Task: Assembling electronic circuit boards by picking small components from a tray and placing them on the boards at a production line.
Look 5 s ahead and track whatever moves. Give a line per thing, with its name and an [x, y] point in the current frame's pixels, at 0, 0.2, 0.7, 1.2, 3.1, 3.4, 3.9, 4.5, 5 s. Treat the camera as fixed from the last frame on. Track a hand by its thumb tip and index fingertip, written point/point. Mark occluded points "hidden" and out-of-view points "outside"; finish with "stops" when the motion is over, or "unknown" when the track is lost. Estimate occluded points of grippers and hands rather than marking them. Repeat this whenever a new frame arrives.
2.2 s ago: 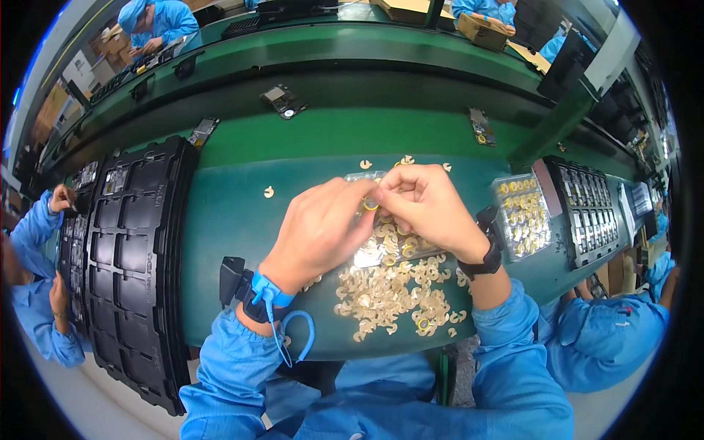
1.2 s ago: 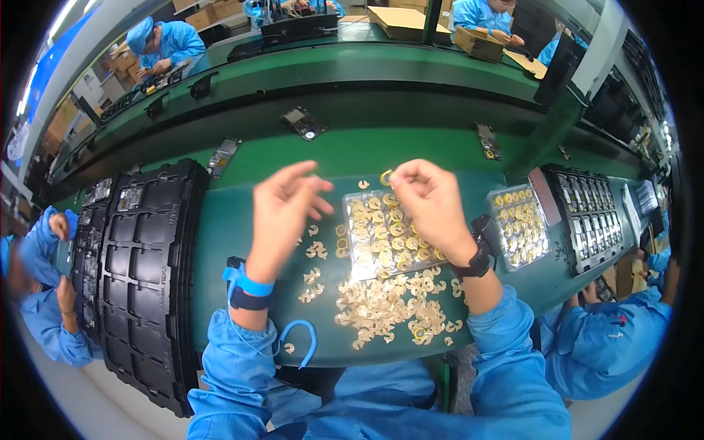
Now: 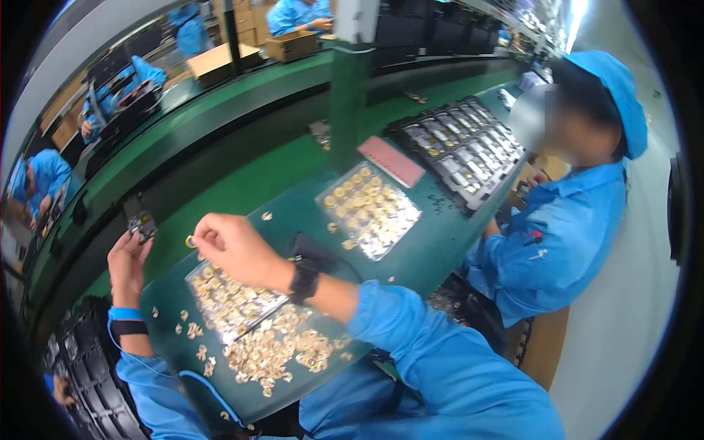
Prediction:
black circuit board: [140, 219] [164, 233] [182, 243] [188, 241] [200, 235] [201, 233] [203, 231] stops
yellow-rimmed coin cell: [191, 241] [205, 258] [227, 271] [226, 273] [223, 266] [224, 267] [222, 269] [223, 272] [216, 268]
left hand: [136, 235]/[139, 227] [152, 260]/[160, 242] [180, 285]/[182, 258] [186, 289]/[184, 261] [182, 288]/[175, 259] [183, 291]/[175, 261] [185, 292]/[174, 263] [185, 292]/[178, 263] [184, 286]/[177, 262]
right hand: [196, 242]/[203, 243] [197, 263]/[200, 261] [202, 280]/[203, 278] [201, 283]/[203, 280] [204, 280]/[193, 274] [205, 281]/[190, 279] [202, 282]/[189, 282] [206, 285]/[192, 285] [202, 283]/[188, 280]

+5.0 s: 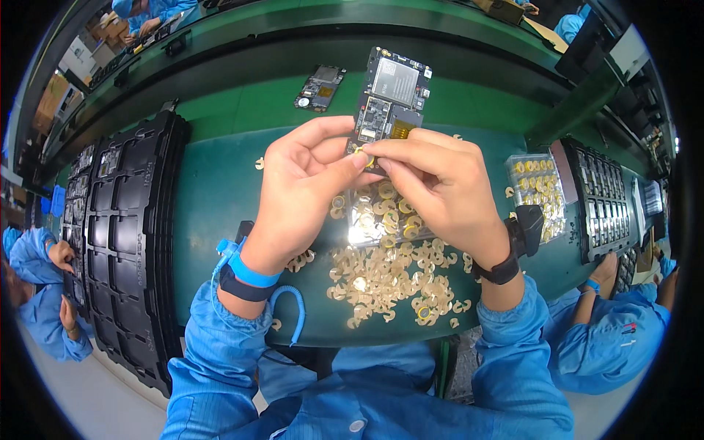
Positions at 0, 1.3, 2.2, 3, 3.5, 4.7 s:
black circuit board: [391, 108] hidden [477, 92] stops
black circuit board: [320, 88] [320, 88] [332, 96] [416, 150] [413, 161] [395, 134]
yellow-rimmed coin cell: [365, 157] hidden [470, 101] stops
left hand: [364, 156]/[364, 123] [297, 131]/[292, 111] [312, 116]/[314, 101] [355, 165]/[365, 158] [345, 157]/[359, 165] [360, 155]/[371, 152]
right hand: [395, 167]/[379, 154] [407, 75]/[423, 67] [407, 162]/[412, 146] [384, 166]/[383, 159] [385, 167]/[396, 163] [395, 175]/[402, 154]

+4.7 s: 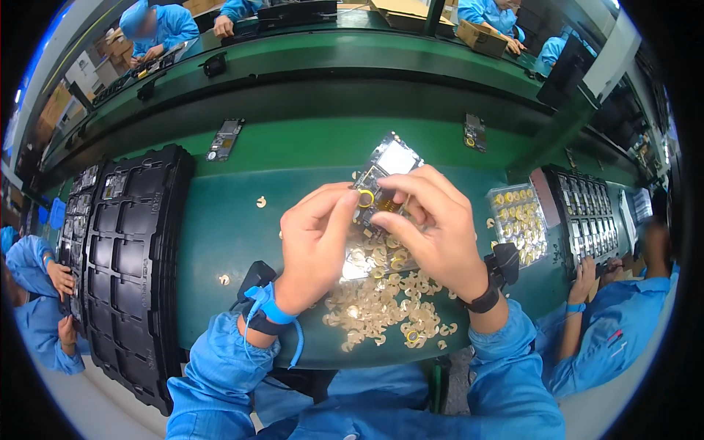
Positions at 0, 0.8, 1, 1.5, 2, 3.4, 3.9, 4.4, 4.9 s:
black circuit board: [384, 179] [391, 209] [392, 200] [395, 192] [394, 190] [411, 161] [398, 161] [397, 160] [402, 157]
yellow-rimmed coin cell: [365, 198] [379, 201] [382, 207] [385, 205] [398, 191] [377, 209] [366, 204] stops
left hand: [354, 197]/[363, 194] [371, 209]/[378, 205] [375, 214]/[378, 209] [374, 213]/[378, 209] [368, 213]/[378, 191] [375, 218]/[378, 177] [362, 203]/[362, 169] stops
right hand: [384, 214]/[390, 196] [397, 204]/[394, 182] [393, 213]/[392, 202] [396, 214]/[400, 209] [406, 203]/[409, 196] [391, 216]/[397, 212] [394, 214]/[383, 198] [394, 216]/[379, 202] [401, 185]/[400, 183]

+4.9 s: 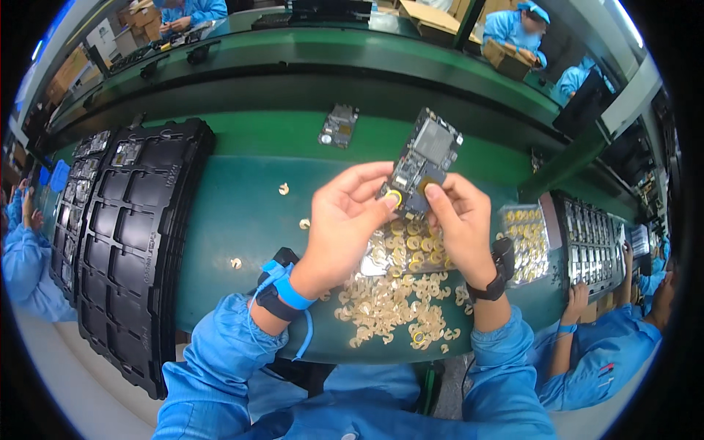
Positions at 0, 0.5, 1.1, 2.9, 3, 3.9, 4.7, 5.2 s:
black circuit board: [421, 163] [418, 114] [495, 149] stops
black circuit board: [339, 125] [339, 125] [349, 127] [449, 177] [449, 176] [428, 199] [425, 226] [442, 204]
yellow-rimmed coin cell: [393, 199] [420, 136] hidden [492, 158] stops
yellow-rimmed coin cell: hidden hidden hidden [407, 203] [408, 203] [414, 210] [420, 216] [425, 220]
left hand: [393, 199]/[394, 166] [347, 157]/[348, 142] [338, 176]/[322, 149] [399, 213]/[406, 202] [399, 213]/[405, 203] [408, 212]/[416, 216] [410, 217]/[419, 212] [414, 229]/[420, 218]
right hand: [428, 188]/[425, 186] [441, 123]/[448, 138] [357, 132]/[373, 98] [417, 210]/[418, 196] [418, 210]/[420, 195] [422, 214]/[426, 207] [422, 215]/[427, 206] [424, 222]/[434, 216]

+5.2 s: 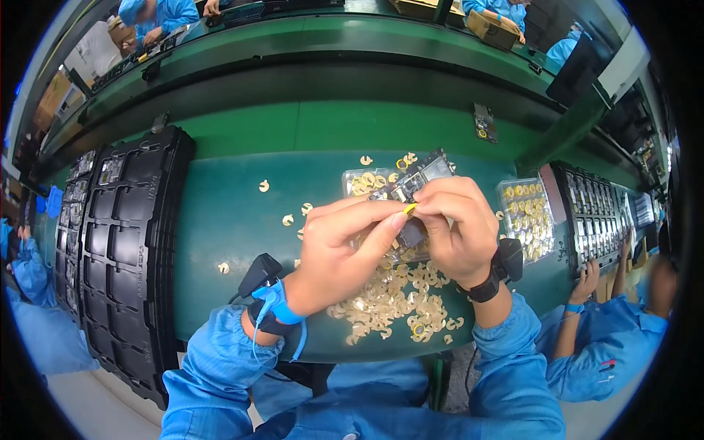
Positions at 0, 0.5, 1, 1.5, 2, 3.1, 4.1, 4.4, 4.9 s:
black circuit board: [416, 194] [415, 184] [406, 187] [411, 212] [407, 230] [412, 228] [401, 166] [408, 181] [410, 171]
yellow-rimmed coin cell: [410, 208] [412, 217] [405, 209] [403, 210] [405, 223] [411, 224] [397, 195] [401, 202] [403, 195]
left hand: [399, 218]/[406, 205] [396, 224]/[405, 211] [396, 220]/[400, 210] [401, 221]/[403, 213] [396, 208]/[409, 219] [397, 211]/[413, 220] [383, 197]/[391, 191] [390, 203]/[399, 203] [392, 206]/[403, 195]

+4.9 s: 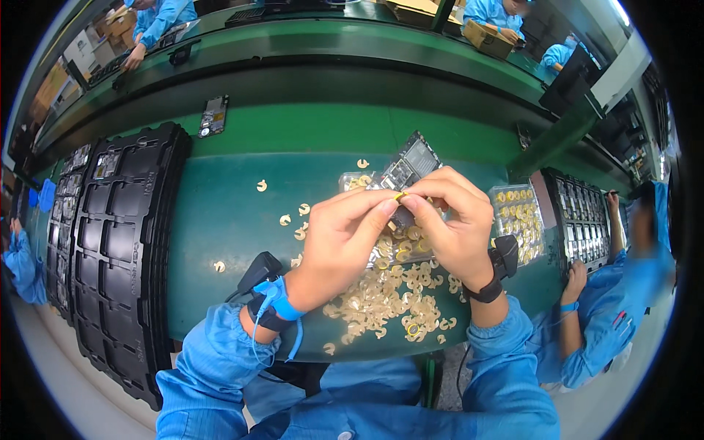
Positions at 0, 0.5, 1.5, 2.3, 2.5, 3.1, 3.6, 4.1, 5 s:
black circuit board: [408, 174] [405, 168] [414, 163] [419, 163] [419, 164] [422, 164] [417, 168] [415, 170] [397, 155]
yellow-rimmed coin cell: [400, 197] [385, 163] [394, 203] [396, 200] [395, 201] [393, 201] [389, 199] [385, 201] hidden
left hand: [390, 207]/[401, 197] [384, 201]/[385, 156] [383, 202]/[398, 175] [387, 203]/[399, 175] [389, 206]/[398, 175] [395, 210]/[403, 178] [389, 204]/[395, 175] [387, 202]/[395, 177] [373, 180]/[382, 171]
right hand: [409, 202]/[410, 193] [417, 188]/[423, 172] [407, 204]/[410, 201] [409, 202]/[413, 199] [409, 201]/[414, 199] [406, 204]/[412, 201] [407, 205]/[415, 204] [407, 207]/[399, 194] [405, 184]/[413, 192]

